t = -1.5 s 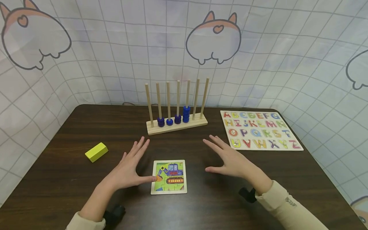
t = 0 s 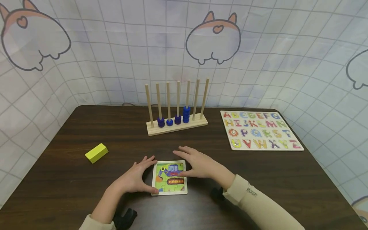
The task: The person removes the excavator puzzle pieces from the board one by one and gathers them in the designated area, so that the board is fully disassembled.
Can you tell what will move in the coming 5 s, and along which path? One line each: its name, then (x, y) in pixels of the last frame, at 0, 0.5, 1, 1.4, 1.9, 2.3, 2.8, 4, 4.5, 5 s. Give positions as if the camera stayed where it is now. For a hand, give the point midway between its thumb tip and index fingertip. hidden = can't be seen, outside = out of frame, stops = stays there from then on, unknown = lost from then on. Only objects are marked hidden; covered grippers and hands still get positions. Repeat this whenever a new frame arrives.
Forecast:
right hand: (176, 161) (168, 165) (162, 167) (162, 169) stops

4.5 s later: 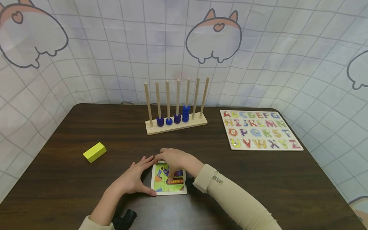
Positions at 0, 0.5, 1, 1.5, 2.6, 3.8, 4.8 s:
green corner jigsaw piece with excavator arm: (160, 168) (160, 168) (160, 168) (161, 167) (165, 164) (196, 157) (203, 157)
right hand: (161, 171) (161, 171) (162, 171) (161, 168) (164, 162) (194, 154) (201, 155)

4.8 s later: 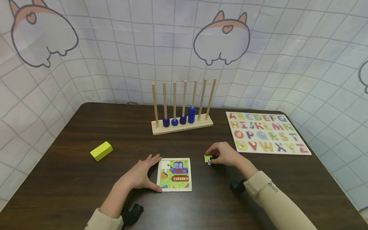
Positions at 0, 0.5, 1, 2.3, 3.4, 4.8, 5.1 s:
right hand: (207, 156) (206, 156) (200, 156) (175, 164) (172, 165) stops

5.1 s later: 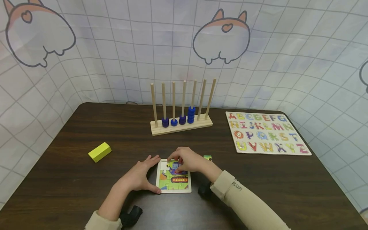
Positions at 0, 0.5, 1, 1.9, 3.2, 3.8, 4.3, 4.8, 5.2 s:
jigsaw piece with blue excavator cab: (174, 165) (175, 164) (181, 163) (204, 157) (222, 159) stops
right hand: (171, 164) (173, 163) (180, 162) (203, 155) (220, 157) (220, 158) (221, 158) (217, 156) (206, 159)

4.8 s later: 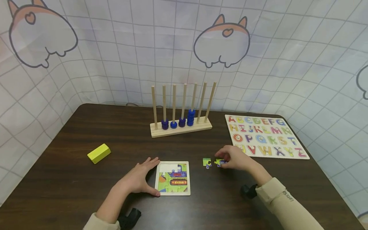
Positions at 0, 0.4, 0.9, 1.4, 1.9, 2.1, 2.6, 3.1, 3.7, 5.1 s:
green corner jigsaw piece with cab rear edge: (183, 168) (183, 168) (183, 168) (183, 168) (183, 168) (183, 168) (184, 167) (184, 168) (182, 168) (212, 163)
right hand: (216, 159) (206, 161) (191, 163) (183, 164) (179, 169) (180, 170) (180, 170) (180, 170) (179, 168) (207, 162)

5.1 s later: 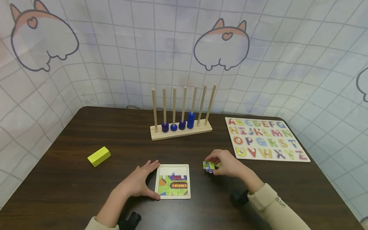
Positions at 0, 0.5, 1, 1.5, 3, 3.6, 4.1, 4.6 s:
green corner jigsaw piece with cab rear edge: (212, 166) (221, 167) (231, 166) (235, 167) stops
right hand: (208, 164) (219, 165) (228, 164) (231, 164) (230, 163) (220, 165) (205, 168) (188, 171)

